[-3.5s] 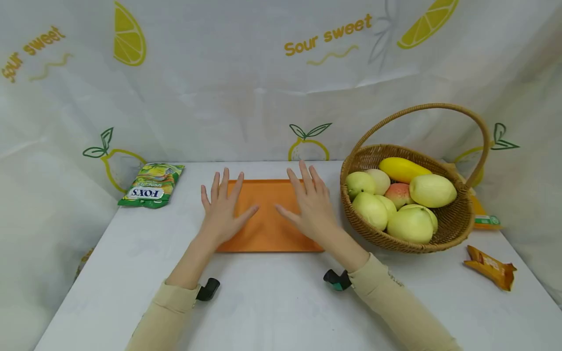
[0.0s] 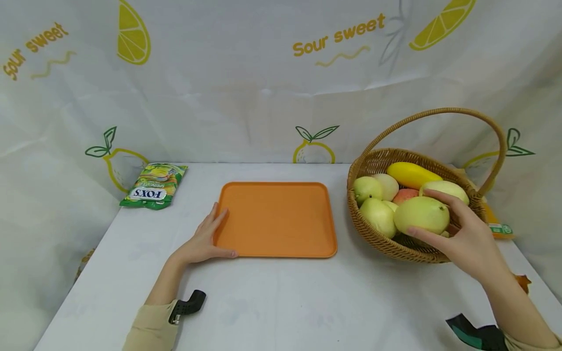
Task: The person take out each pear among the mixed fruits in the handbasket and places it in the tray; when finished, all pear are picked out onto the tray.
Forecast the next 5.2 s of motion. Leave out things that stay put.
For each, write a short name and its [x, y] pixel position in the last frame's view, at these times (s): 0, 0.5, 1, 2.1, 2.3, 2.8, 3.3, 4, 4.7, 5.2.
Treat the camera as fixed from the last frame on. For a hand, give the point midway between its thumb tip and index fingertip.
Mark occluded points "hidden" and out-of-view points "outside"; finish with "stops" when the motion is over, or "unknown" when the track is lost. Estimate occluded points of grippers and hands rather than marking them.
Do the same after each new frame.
pale green pear: [421, 216] [396, 203] [364, 197] [288, 195] [282, 195] [265, 196] [253, 194] [239, 189] stops
right hand: [425, 211] [401, 196] [368, 188] [292, 188] [286, 189] [268, 191] [255, 189] [242, 184] [240, 189] [246, 191]

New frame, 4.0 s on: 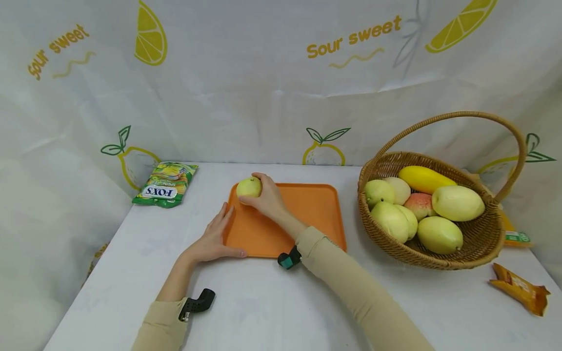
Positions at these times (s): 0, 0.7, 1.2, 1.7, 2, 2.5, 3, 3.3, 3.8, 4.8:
right hand: [252, 185] [250, 189] [255, 192] [257, 192] [260, 194] [272, 201] [284, 213] [293, 220] [316, 222] [386, 206]

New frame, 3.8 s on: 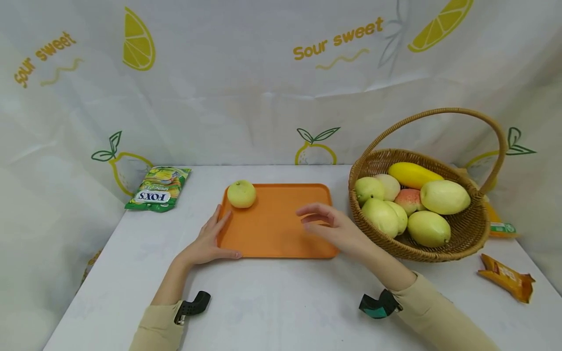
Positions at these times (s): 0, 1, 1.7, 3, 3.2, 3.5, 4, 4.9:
pale green pear: [378, 217] [378, 217] [379, 216] [385, 209] [385, 204] [383, 198] [358, 197] [314, 202]
right hand: [307, 221] [375, 203] [385, 213] [389, 206] [390, 202] [389, 196] [363, 195] [318, 201]

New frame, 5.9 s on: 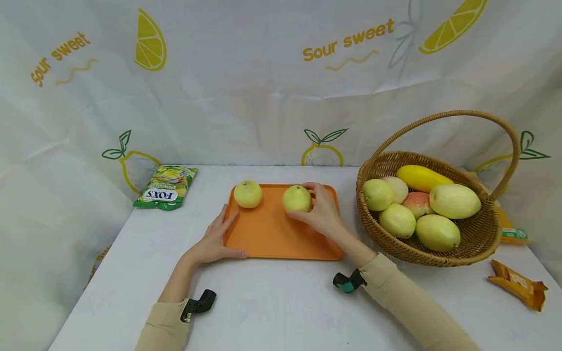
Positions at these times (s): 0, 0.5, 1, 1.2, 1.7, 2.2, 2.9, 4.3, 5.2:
pale green pear: [297, 200] [291, 197] [286, 195] stops
right hand: [303, 199] [297, 196] [292, 193] [290, 192] [288, 193] [294, 193] [306, 204] [384, 198] [379, 197]

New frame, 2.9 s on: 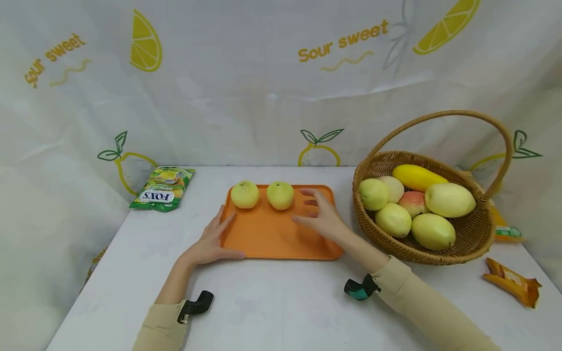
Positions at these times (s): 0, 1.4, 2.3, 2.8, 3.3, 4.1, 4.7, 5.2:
pale green pear with stem: [373, 194] [373, 194] [371, 195] [382, 190] [388, 192] [361, 196] [331, 205] [314, 212]
right hand: [303, 204] [380, 198] [375, 197] [384, 194] [393, 191] [367, 194] [336, 204] [322, 211]

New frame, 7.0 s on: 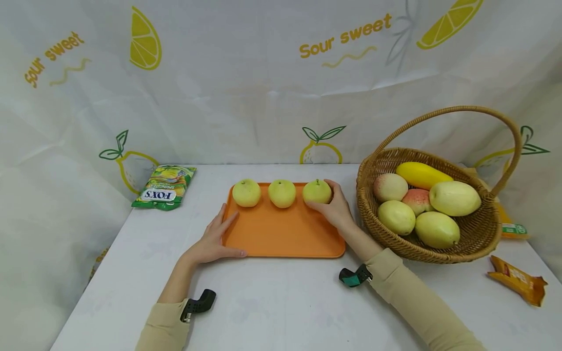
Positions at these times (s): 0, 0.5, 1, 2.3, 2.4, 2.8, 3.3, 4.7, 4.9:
large pale yellow pear: [455, 198] [455, 198] [455, 198] [455, 198] [455, 198] [455, 198] [455, 198] [442, 194] [435, 195]
right hand: [324, 191] [325, 191] [328, 195] [357, 214] [364, 212] [393, 207] [424, 198] [444, 196] [437, 195]

